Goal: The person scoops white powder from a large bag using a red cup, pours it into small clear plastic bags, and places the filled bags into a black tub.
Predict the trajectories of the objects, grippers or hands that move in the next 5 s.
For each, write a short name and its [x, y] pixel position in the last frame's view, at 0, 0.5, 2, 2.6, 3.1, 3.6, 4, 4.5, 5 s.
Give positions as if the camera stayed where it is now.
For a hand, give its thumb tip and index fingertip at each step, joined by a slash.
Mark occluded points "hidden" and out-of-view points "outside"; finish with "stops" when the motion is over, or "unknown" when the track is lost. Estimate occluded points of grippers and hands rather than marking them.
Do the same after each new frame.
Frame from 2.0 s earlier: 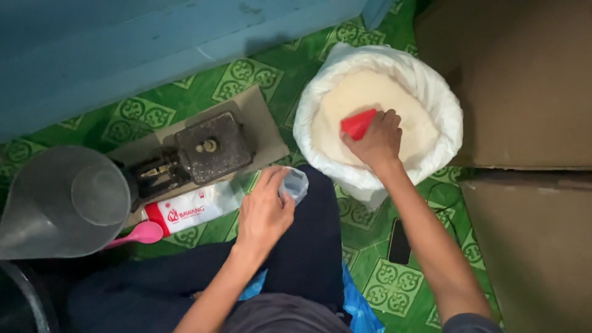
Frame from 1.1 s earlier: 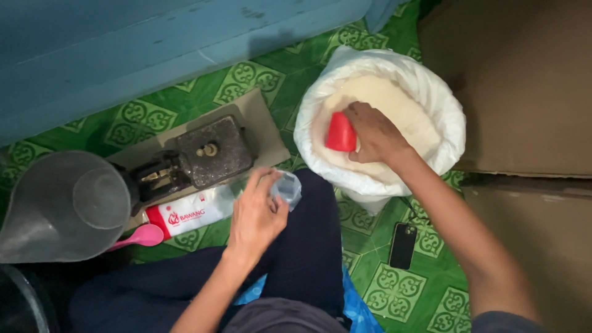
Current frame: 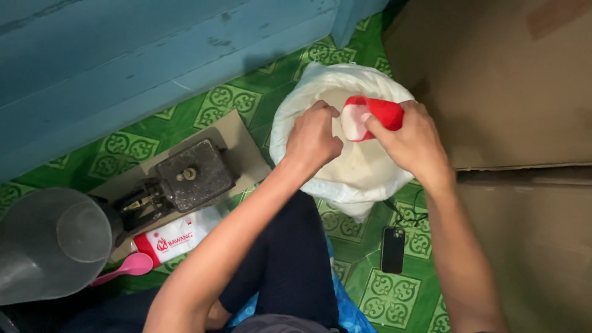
red plastic cup: [373, 117] [370, 114] [376, 120] [356, 140] [380, 114] [368, 107] [356, 107] [361, 126] [357, 144]
small clear plastic bag: [337, 129] [340, 125] [321, 128] [322, 122] [335, 124] [336, 123] [331, 122] [328, 124] [330, 119]
left hand: [335, 141]/[336, 118] [339, 137]/[337, 116] [319, 141]/[319, 116] [321, 134]/[321, 108] [336, 134]/[333, 108] [342, 133]/[341, 110] [339, 133]/[339, 114] [327, 137]/[326, 112] [329, 132]/[329, 106]
right hand: [365, 120]/[394, 115] [345, 116]/[400, 108] [358, 134]/[386, 125] [343, 144]/[356, 144] [370, 118]/[402, 114] [346, 119]/[397, 101] [334, 124]/[385, 98] [347, 146]/[380, 124] [341, 154]/[360, 151]

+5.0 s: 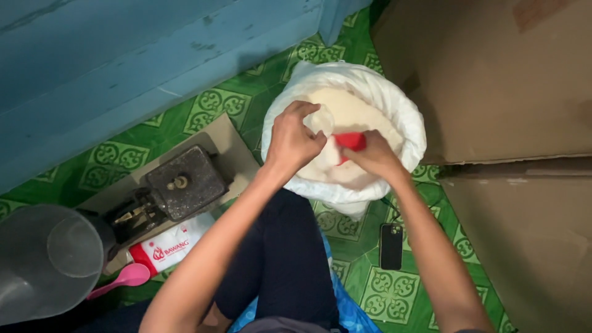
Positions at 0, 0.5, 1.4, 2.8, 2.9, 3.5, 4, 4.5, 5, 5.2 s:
red plastic cup: [349, 144] [370, 113] [349, 110] [342, 151] [342, 151] [342, 151] [342, 151] [343, 138] [321, 109] [322, 131]
small clear plastic bag: [319, 122] [326, 125] [322, 124] [322, 131] [323, 131] [324, 133] [326, 126] [314, 128] [310, 127] [308, 124]
left hand: [319, 135]/[318, 108] [326, 135]/[324, 112] [330, 131]/[329, 116] [325, 141]/[326, 117] [324, 142]/[325, 118] [314, 138]/[321, 126] [313, 131]/[318, 113] [301, 133]/[308, 111] stops
right hand: [332, 156]/[352, 152] [354, 119]/[394, 108] [329, 128]/[375, 99] [332, 129]/[347, 117] [334, 127]/[350, 115] [343, 128]/[345, 129] [344, 125]/[348, 129] [326, 148]/[363, 136] [316, 144]/[330, 106] [315, 153]/[327, 114]

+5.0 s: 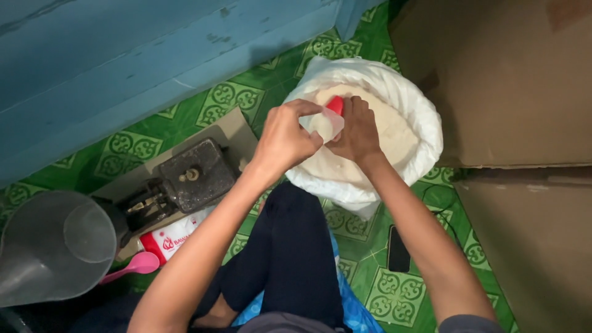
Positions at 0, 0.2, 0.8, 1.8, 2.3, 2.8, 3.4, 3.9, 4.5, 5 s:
red plastic cup: [336, 106] [336, 129] [381, 132] [376, 113] [376, 112] [377, 112] [386, 125] [374, 134] [369, 133] [352, 136]
small clear plastic bag: [325, 125] [323, 122] [335, 120] [342, 128] [344, 128] [343, 128] [341, 128] [327, 132] stops
left hand: [314, 134]/[322, 110] [312, 131]/[321, 108] [325, 132]/[328, 105] [346, 139]/[344, 112] [348, 138]/[347, 113] [347, 139]/[346, 113] [337, 140]/[338, 113] [321, 144]/[323, 116] stops
right hand: [328, 142]/[345, 104] [327, 151]/[341, 112] [371, 138]/[395, 126] [349, 125]/[406, 105] [345, 122]/[408, 105] [347, 124]/[408, 105] [370, 126]/[406, 121] [372, 157]/[398, 121] [365, 160]/[388, 118] [344, 156]/[368, 123]

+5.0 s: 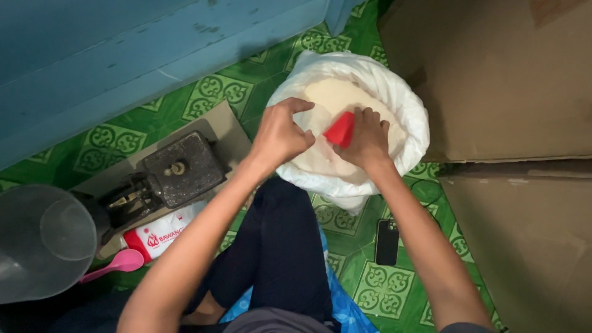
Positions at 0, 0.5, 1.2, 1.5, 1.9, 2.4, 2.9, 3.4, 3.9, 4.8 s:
small clear plastic bag: [314, 121] [314, 119] [328, 107] [342, 105] [358, 112] [359, 110] [355, 109] [359, 110] [327, 119] [39, 234]
left hand: [308, 132]/[312, 105] [307, 129]/[318, 102] [316, 118]/[314, 94] [297, 93]/[285, 74] [326, 113]/[336, 112] [333, 127]/[337, 129] [347, 148]/[345, 147] [323, 109]/[324, 106] [264, 110]/[259, 92] outside
right hand: [332, 150]/[356, 117] [351, 106]/[351, 118] [346, 102]/[347, 114] [361, 94]/[361, 102] [395, 90]/[395, 102] [406, 85]/[402, 91] [399, 85]/[398, 93] [405, 85]/[401, 90] [347, 106]/[349, 114] [10, 241]/[33, 245]

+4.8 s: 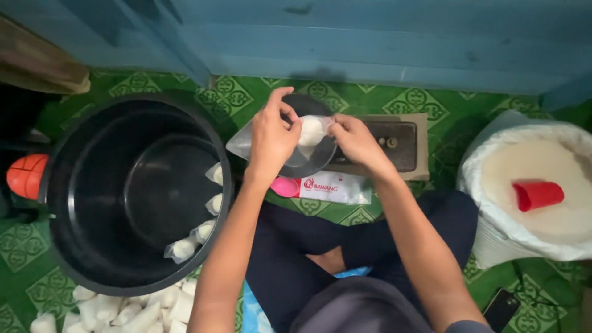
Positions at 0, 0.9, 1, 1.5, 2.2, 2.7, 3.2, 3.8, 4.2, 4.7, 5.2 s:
red plastic cup: [537, 195] [537, 195] [537, 195] [537, 195] [537, 195] [537, 195] [538, 193] [538, 191] [562, 187] [541, 187] [579, 190]
small clear plastic bag: [312, 131] [330, 142] [330, 141] [327, 141] [325, 140] [319, 140] stops
left hand: [297, 124]/[292, 91] [318, 131]/[320, 105] [320, 131]/[317, 104] [321, 152]/[323, 138] [321, 140]/[321, 133] [538, 187]/[551, 159] outside [512, 182]/[506, 180] [465, 193]/[463, 189] [421, 191]/[420, 187] [368, 198]/[366, 193]
right hand: [327, 125]/[327, 135] [343, 142]/[345, 150] [343, 140]/[345, 147] [331, 134]/[332, 114] [351, 125]/[350, 116] [516, 168]/[517, 160] [550, 185]/[570, 168] [525, 199]/[562, 197] [548, 198]/[587, 190] [537, 193]/[556, 193] outside

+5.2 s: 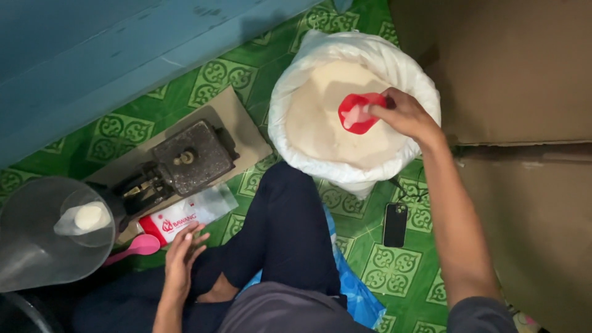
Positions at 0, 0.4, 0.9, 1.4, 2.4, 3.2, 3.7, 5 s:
red plastic cup: [362, 112] [331, 118] [107, 208] [30, 220] [23, 228] [17, 234] [24, 234] [60, 209]
left hand: [189, 235]/[197, 223] [194, 260]/[190, 252] [194, 252]/[187, 248] [185, 257]/[181, 254] stops
right hand: [369, 107]/[378, 106] [333, 115]/[351, 104] [93, 230]/[133, 181] [47, 248]/[22, 191] [55, 248]/[8, 209] [48, 251]/outside [60, 249]/[1, 219] [57, 222]/[72, 186]

